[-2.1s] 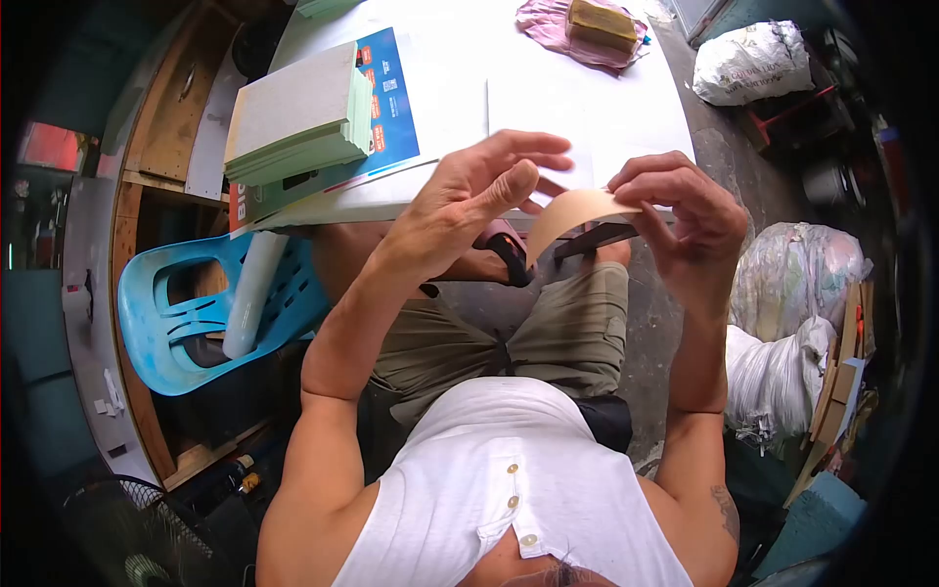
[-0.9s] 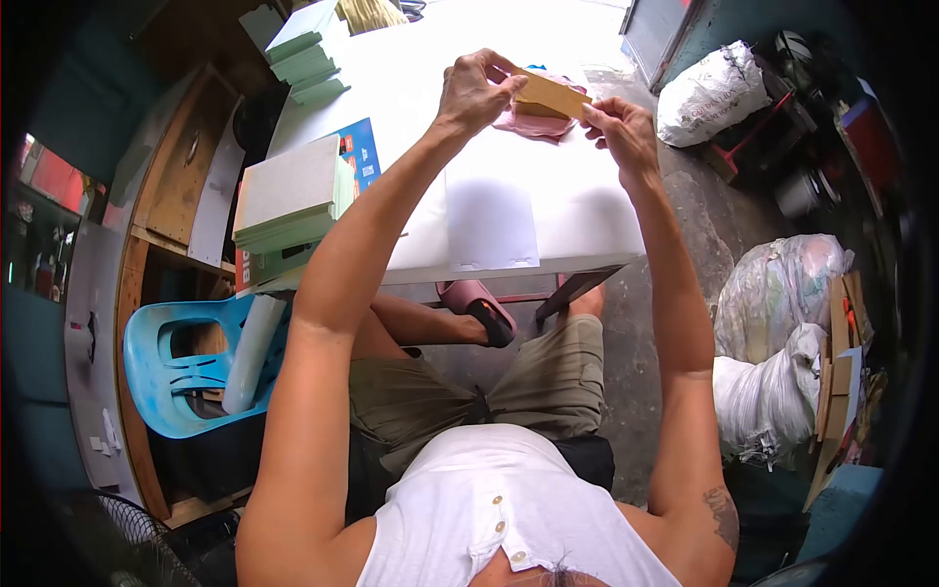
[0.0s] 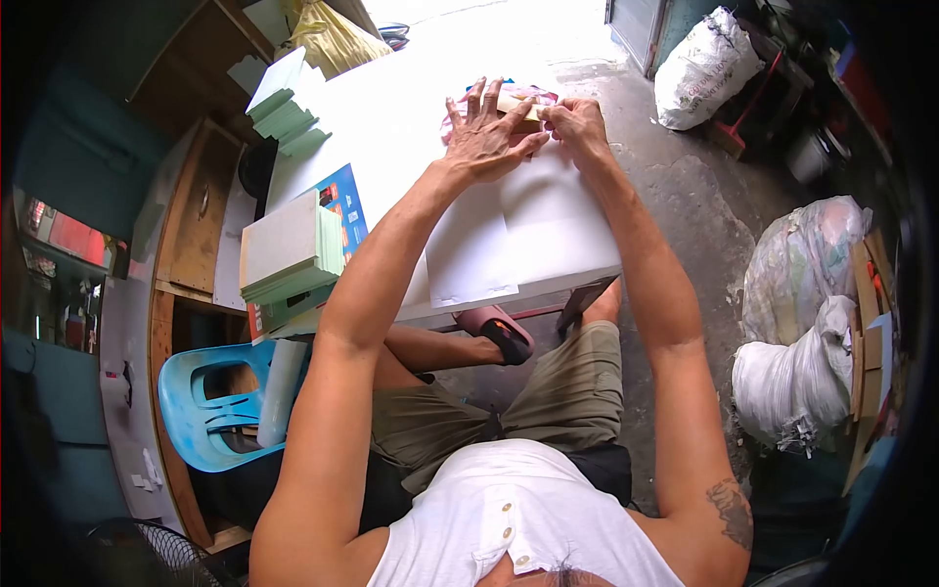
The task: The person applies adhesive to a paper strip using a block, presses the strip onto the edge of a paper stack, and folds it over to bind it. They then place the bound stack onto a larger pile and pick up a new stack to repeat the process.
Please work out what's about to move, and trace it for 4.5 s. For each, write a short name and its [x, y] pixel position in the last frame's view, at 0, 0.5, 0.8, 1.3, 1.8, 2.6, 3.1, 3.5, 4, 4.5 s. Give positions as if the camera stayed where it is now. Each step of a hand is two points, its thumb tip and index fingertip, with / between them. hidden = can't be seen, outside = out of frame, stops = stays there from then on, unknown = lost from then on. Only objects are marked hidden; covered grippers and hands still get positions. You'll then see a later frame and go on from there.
brown paper strip: [519, 106] [546, 116] [567, 118] [518, 75] [516, 110] [533, 120] [583, 138] [517, 306] [496, 332] [473, 313]
left hand: [546, 144]/[530, 101] [538, 136]/[525, 105] [554, 129]/[545, 91] [512, 53]/[501, 62] [520, 130]/[485, 55] [543, 143]/[526, 72] [482, 84]/[465, 54] [469, 131]/[451, 97] [481, 311]/[461, 233] [425, 320]/[428, 318]
right hand: [543, 110]/[545, 123] [577, 127]/[576, 136] [593, 134]/[600, 137] [557, 124]/[553, 119] [544, 116]/[548, 128] [556, 125]/[560, 134] [617, 171]/[620, 169] [579, 308]/[576, 302] [547, 321]/[552, 319] [529, 304]/[536, 305]

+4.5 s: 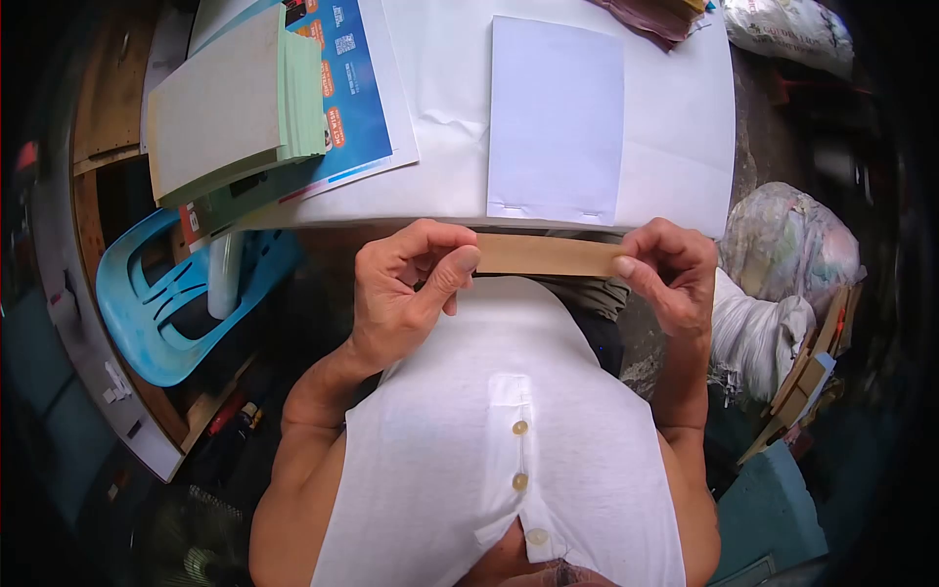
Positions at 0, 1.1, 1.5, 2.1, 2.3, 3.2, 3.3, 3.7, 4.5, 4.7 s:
brown paper strip: [546, 255] [548, 230] stops
left hand: [477, 259]/[477, 246] [484, 224]/[479, 235] [483, 222]/[479, 235] [483, 221]/[477, 235] [481, 220]/[476, 235] [485, 217]/[478, 235] [485, 216]/[479, 235] [479, 213]/[475, 233] [478, 206]/[473, 226] unknown
right hand: [617, 260]/[624, 264] [606, 228]/[609, 247] stops

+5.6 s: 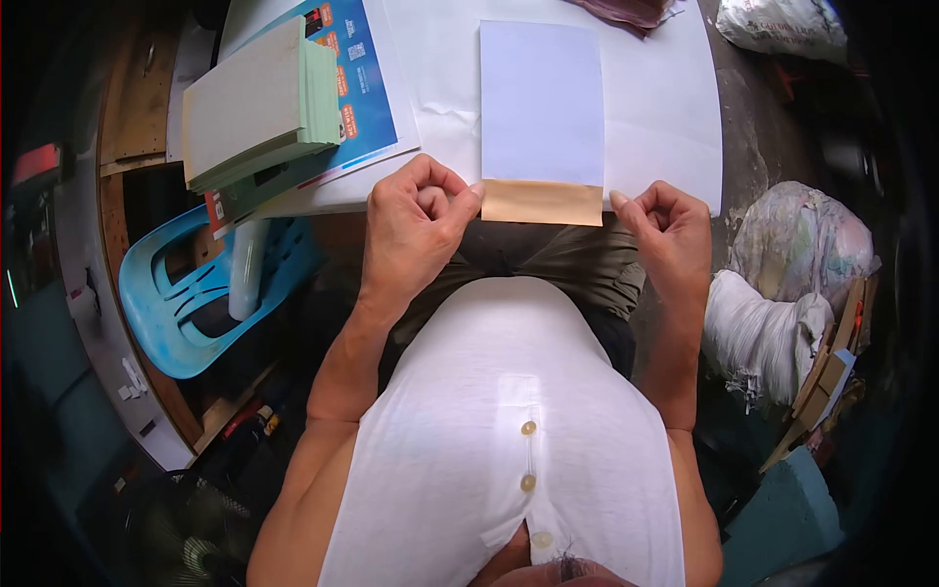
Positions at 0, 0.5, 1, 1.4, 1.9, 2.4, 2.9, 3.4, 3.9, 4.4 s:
brown paper strip: [541, 203] [544, 203] [536, 201] [543, 200] [645, 234] [725, 165] [555, 186] [552, 210] [548, 200] [547, 198]
paper pad with white cover: [541, 106] [542, 107] [541, 107] [544, 112] [581, 183] [610, 175] [550, 95] [546, 117] stops
left hand: [471, 187]/[455, 203] [527, 181]/[471, 171] [512, 182]/[471, 165] [478, 101]/[460, 58] [516, 136]/[498, 71] [691, 104]/[733, 57] [518, 158]/[529, 151] [526, 201]/[530, 182] [509, 193]/[523, 152] [493, 195]/[511, 153]
right hand: [618, 198]/[633, 222] [568, 181]/[616, 164] [559, 187]/[617, 146] [650, 190]/[662, 187] [599, 239]/[618, 209] [687, 186]/[749, 131] [607, 154]/[622, 135] [583, 194]/[621, 172] [590, 199]/[632, 131] [599, 200]/[642, 139]

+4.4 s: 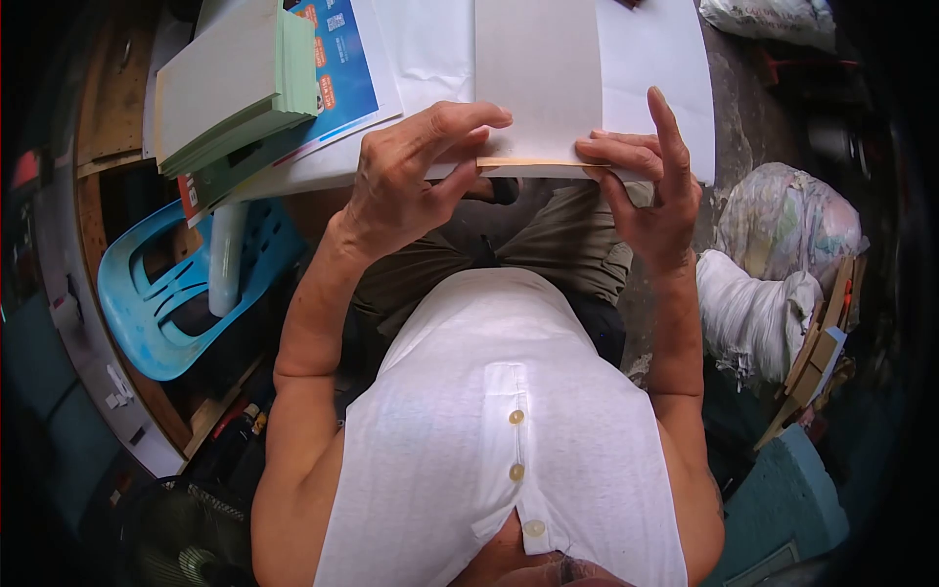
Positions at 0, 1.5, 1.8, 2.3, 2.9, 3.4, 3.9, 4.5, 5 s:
brown paper strip: [540, 163] [539, 153] [538, 152] [537, 152] [543, 153] [543, 150] [531, 154] [564, 154] [563, 152]
left hand: [481, 164]/[501, 116] [483, 150]/[477, 140] [459, 124]/[465, 89] [549, 210]/[562, 197] [531, 186]/[537, 178] [537, 194]/[541, 180] [473, 186]/[490, 178] [540, 170]/[547, 149] [542, 164]/[541, 143]
right hand: [592, 168]/[638, 101] [598, 153]/[608, 153] [621, 115]/[627, 102] [602, 179]/[616, 163] [586, 180]/[590, 159] [573, 178]/[583, 165] [577, 180]/[587, 173] [609, 175]/[645, 154] [597, 183]/[630, 157]

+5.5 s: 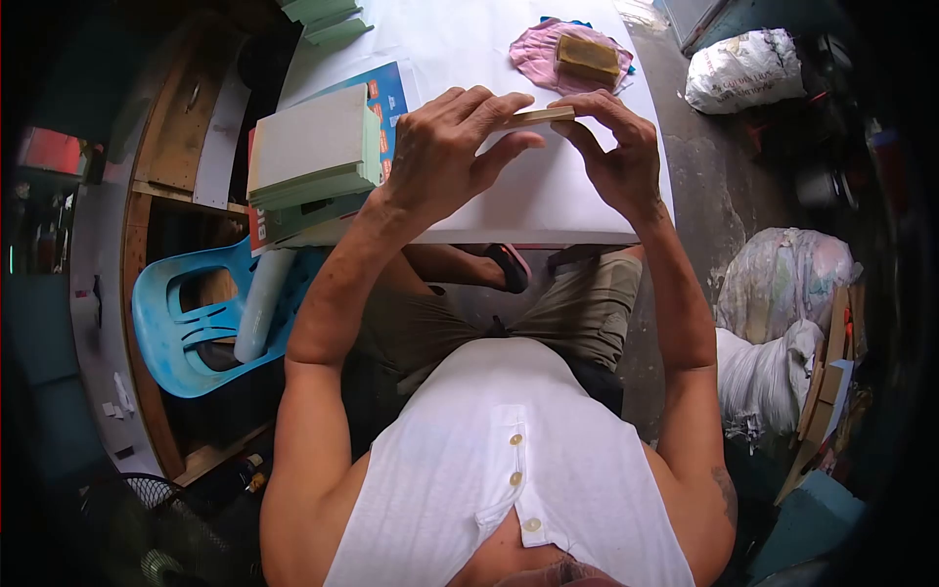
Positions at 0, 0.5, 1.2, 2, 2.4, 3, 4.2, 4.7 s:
brown paper strip: [534, 116] [512, 80] [208, 56] [244, 167] [242, 172] [247, 165] stops
paper pad with white cover: [525, 122] [517, 141] [288, 30] [293, 154] [288, 158] [309, 145] stops
left hand: [527, 134]/[524, 110] [468, 102]/[465, 87] [201, 78]/[196, 49] [273, 190]/[242, 151] [279, 196]/[239, 170] outside outside [520, 49]/outside
right hand: [556, 127]/[558, 108] [571, 99]/[570, 69] [410, 31]/outside [327, 194]/[338, 68] [354, 195]/[311, 78] [480, 220]/[512, 192] [593, 392]/[656, 386] [607, 554]/[653, 516]

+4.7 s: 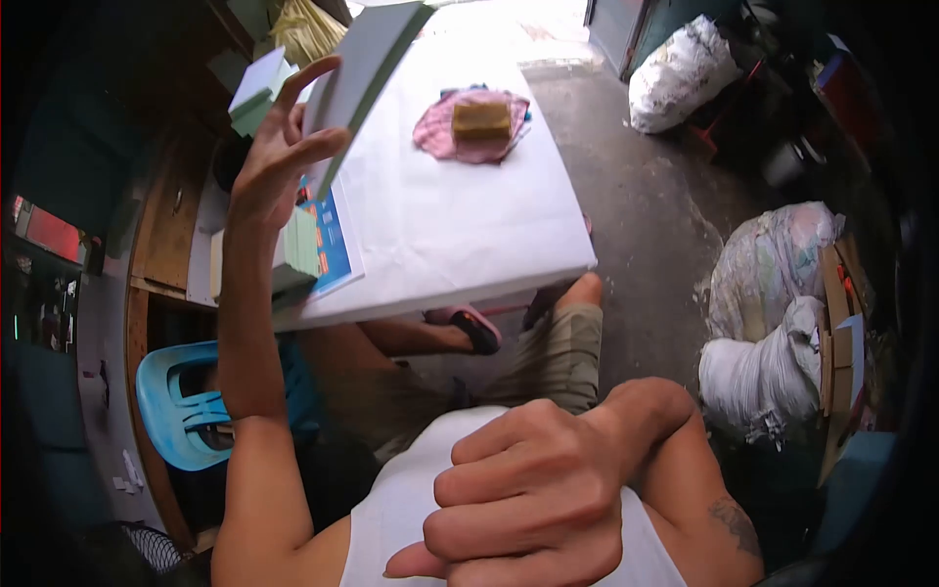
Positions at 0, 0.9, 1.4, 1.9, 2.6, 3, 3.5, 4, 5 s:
paper pad with white cover: [361, 84] [516, 232] [476, 232] [481, 226] [483, 231] [485, 226] [487, 225] [470, 225] [451, 226]
left hand: [344, 149]/[333, 70] [513, 271]/[519, 213] [480, 283]/[482, 208] [478, 287]/[484, 211] [484, 283]/[491, 220] [484, 278]/[488, 221] [486, 254]/[480, 219] [457, 229]/[454, 227] [426, 228]/[413, 199]
right hand: [411, 559]/[484, 536] [452, 529]/[488, 514] [478, 441]/[589, 427] [506, 586]/[604, 559] [422, 542]/[492, 547] [415, 553]/[481, 562] [438, 413]/[483, 414] [462, 298]/[488, 294] [477, 284]/[462, 261]

